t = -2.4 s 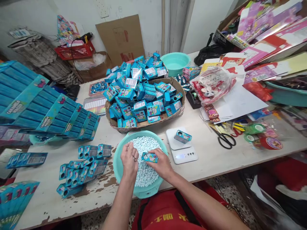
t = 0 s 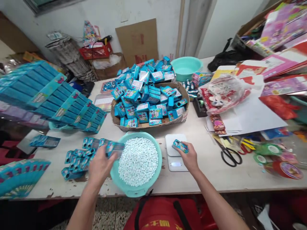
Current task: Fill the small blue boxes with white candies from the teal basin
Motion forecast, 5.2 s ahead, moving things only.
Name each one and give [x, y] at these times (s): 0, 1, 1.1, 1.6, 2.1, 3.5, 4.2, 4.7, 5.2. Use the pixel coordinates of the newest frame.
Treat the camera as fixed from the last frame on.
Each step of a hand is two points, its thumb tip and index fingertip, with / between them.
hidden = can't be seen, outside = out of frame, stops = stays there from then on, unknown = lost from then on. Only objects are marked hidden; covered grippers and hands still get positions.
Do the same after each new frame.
small blue candy box: [114, 149] [93, 169] stops
small blue candy box: [180, 146] [178, 146] [177, 145] [155, 154] [151, 158] [182, 144] [182, 144] [182, 144] hidden
small blue candy box: [155, 114] [155, 114] [155, 114] [155, 114] [155, 114] [157, 112] [171, 155] [198, 173] [177, 160]
left hand: [116, 150]/[109, 145] [148, 161]/[148, 159] [149, 160]/[147, 161] [138, 152]/[137, 153] [144, 155]/[146, 154] [159, 116]/[160, 105] [170, 150]/[165, 141] [179, 148]/[180, 143] unknown
right hand: [177, 146]/[180, 142] [176, 149]/[184, 142] [175, 146]/[181, 143] [153, 157]/[156, 150] [149, 161]/[151, 154] [209, 161]/[213, 156] [181, 167]/[183, 155] [199, 176]/[200, 171] [181, 159]/[180, 158]

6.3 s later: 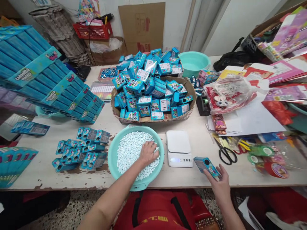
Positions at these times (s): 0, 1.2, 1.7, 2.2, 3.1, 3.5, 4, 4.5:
small blue candy box: [207, 169] [141, 159] [142, 157] [143, 156] [181, 144] [148, 157] [144, 158] [144, 157]
left hand: [157, 150]/[156, 147] [131, 142]/[131, 144] [131, 136]/[132, 143] [132, 138]/[135, 144] [153, 152]/[151, 151] [135, 144]/[134, 150] [130, 140]/[131, 141] [132, 140]/[135, 143]
right hand: [208, 167]/[217, 165] [141, 162]/[142, 155] [141, 160]/[141, 153] [142, 159]/[143, 152] [176, 145]/[182, 139] [146, 159]/[148, 152] [141, 161]/[142, 153] [142, 159]/[143, 152]

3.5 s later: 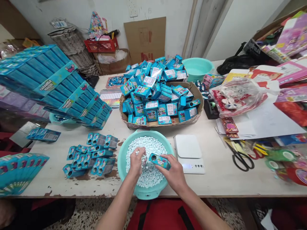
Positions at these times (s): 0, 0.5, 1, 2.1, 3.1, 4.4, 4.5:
small blue candy box: [159, 161] [155, 163] [155, 162] [158, 160] [156, 160] [193, 143] [193, 143]
small blue candy box: [152, 115] [152, 115] [152, 115] [152, 115] [152, 115] [151, 107] [150, 109]
left hand: [145, 148]/[144, 154] [142, 144]/[142, 145] [144, 143]/[146, 147] [141, 143]/[142, 148] [141, 139]/[143, 147] [151, 108]/[149, 103] [149, 109]/[146, 105]
right hand: [157, 164]/[160, 157] [152, 166]/[153, 158] [153, 164]/[154, 156] [157, 164]/[159, 155] [155, 162]/[155, 155] [203, 146]/[209, 139] [204, 148]/[210, 141]

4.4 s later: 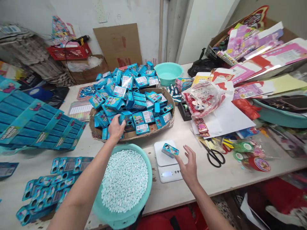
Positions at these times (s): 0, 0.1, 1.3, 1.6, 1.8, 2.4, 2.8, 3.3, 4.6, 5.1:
small blue candy box: [125, 119] [123, 122] [159, 216] [145, 189] [129, 187] [126, 186] [125, 186] [130, 186] [140, 187] [130, 186]
left hand: [124, 120]/[121, 115] [121, 123]/[117, 118] [136, 170]/[134, 169] [124, 168]/[125, 170] [111, 173]/[115, 171] [107, 166]/[112, 172] [106, 166]/[112, 168] [111, 167]/[117, 166] [141, 168]/[140, 168] [114, 171]/[116, 172]
right hand: [176, 155]/[182, 146] [177, 158]/[182, 148] [163, 206]/[163, 198] [141, 192]/[147, 181] [129, 189]/[132, 180] [125, 186]/[127, 178] [122, 189]/[125, 179] [127, 190]/[129, 180] [137, 193]/[142, 178] [130, 189]/[133, 179]

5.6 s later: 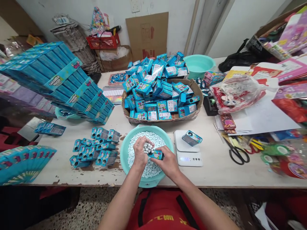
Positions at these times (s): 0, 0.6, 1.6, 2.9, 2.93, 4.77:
small blue candy box: [155, 155] [158, 154] [157, 153] [192, 138] [192, 137] [189, 138]
left hand: [145, 137]/[147, 142] [148, 134]/[149, 141] [146, 132]/[147, 139] [152, 144]/[153, 145] [152, 144]/[153, 145] [150, 116]/[141, 112]
right hand: [153, 157]/[155, 151] [154, 157]/[156, 150] [153, 156]/[157, 148] [191, 139]/[196, 137] [191, 139]/[195, 136] [207, 164]/[208, 162]

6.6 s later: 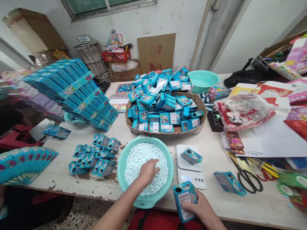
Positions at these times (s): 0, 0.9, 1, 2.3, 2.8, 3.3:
small blue candy box: [191, 156] [191, 156] [191, 156] [108, 167] [108, 171] [107, 172]
small blue candy box: [186, 201] [212, 218] [213, 217] hidden [189, 187] [189, 187]
left hand: [159, 172]/[161, 166] [158, 160]/[157, 159] [167, 157]/[168, 157] [109, 169]/[104, 164] [109, 172]/[101, 168] [149, 161]/[143, 155]
right hand: [182, 201]/[181, 193] [207, 213]/[208, 210] [208, 210]/[208, 208] unknown

